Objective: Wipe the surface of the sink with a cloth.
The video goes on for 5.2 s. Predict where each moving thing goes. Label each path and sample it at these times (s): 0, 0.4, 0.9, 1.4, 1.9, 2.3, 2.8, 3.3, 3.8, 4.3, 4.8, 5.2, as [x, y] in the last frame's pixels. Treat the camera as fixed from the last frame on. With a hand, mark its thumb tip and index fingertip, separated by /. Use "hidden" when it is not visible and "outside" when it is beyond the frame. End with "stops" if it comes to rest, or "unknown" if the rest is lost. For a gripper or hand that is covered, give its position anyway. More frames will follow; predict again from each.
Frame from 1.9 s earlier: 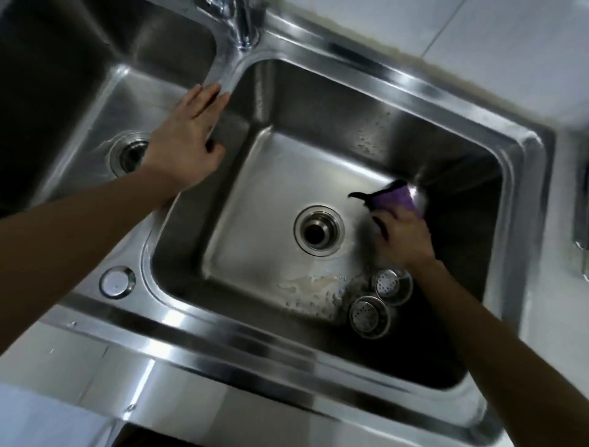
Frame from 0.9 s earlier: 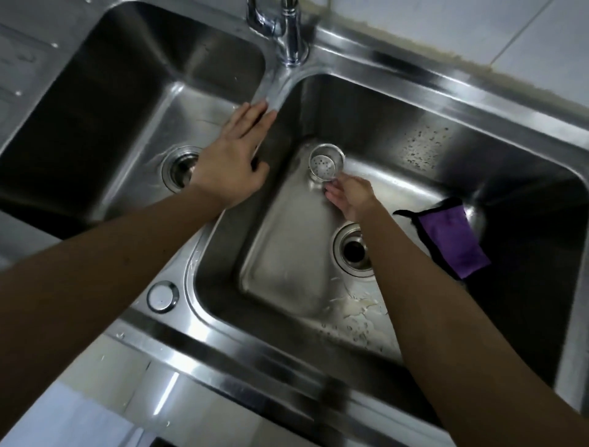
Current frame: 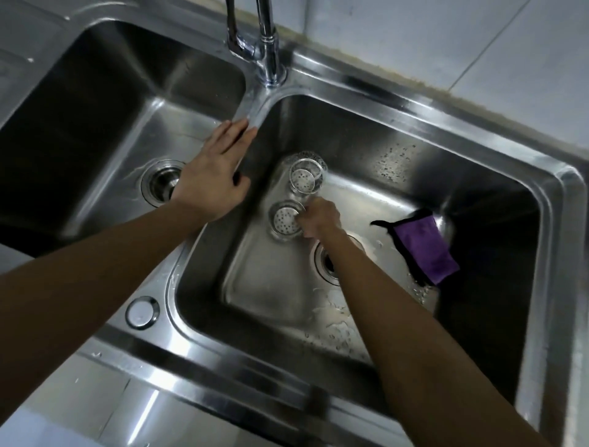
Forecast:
purple cloth with black trim: [424, 247] [432, 242] [394, 274] [282, 299] [349, 327] [261, 270] [271, 265] [367, 319] [340, 230] [414, 258] [423, 277] [372, 359]
right hand: [299, 218]/[305, 211] [379, 219]/[394, 211] [391, 306]/[388, 279] [295, 329]/[272, 311] [352, 352]/[330, 336] [265, 299]/[251, 277] [276, 291]/[264, 267] [366, 341]/[351, 313] [321, 249]/[329, 227] [390, 274]/[399, 262] [413, 293]/[416, 266] [357, 357]/[369, 349]

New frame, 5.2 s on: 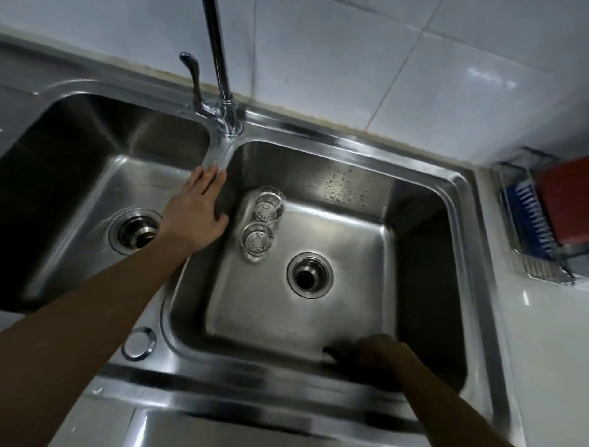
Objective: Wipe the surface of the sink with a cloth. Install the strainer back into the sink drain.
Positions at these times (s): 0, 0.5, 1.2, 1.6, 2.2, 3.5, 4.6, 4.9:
purple cloth with black trim: [354, 358] [313, 321] [498, 287] [529, 356] [541, 379] stops
round metal sink strainer: [257, 240] [257, 240] [257, 240] [257, 240] [257, 240] [271, 203] [140, 233] [137, 232]
left hand: [224, 213]/[219, 169] [271, 261]/[262, 268] [552, 293]/[574, 304] [553, 376]/[585, 357] [445, 304]/[451, 269] [252, 197]/[256, 201] [96, 223]/[119, 236] [93, 216]/[116, 227]
right hand: [341, 358]/[350, 351] [315, 329]/[304, 321] outside/[515, 324] outside [545, 321]/[544, 299] [291, 191]/[284, 200] [138, 199]/[146, 219] [138, 195]/[149, 214]

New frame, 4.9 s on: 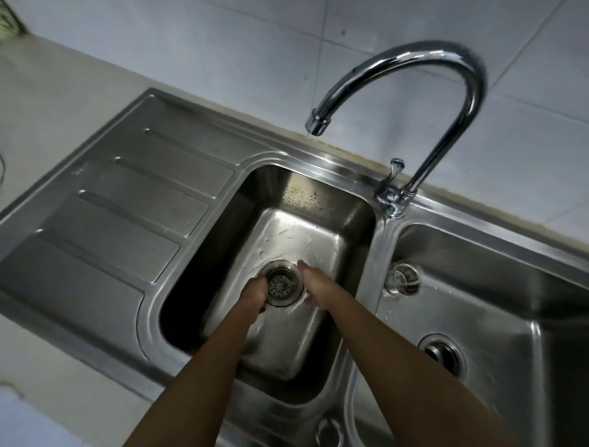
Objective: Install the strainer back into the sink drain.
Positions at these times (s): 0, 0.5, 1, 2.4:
round metal sink strainer: [404, 278] [404, 278] [405, 281] [444, 361]
left hand: [260, 272]/[272, 281] [405, 244]/[411, 236] [417, 277]/[415, 267] [440, 349]/[434, 356]
right hand: [299, 258]/[298, 272] [438, 254]/[427, 246] [429, 279]/[421, 283] [481, 350]/[455, 365]

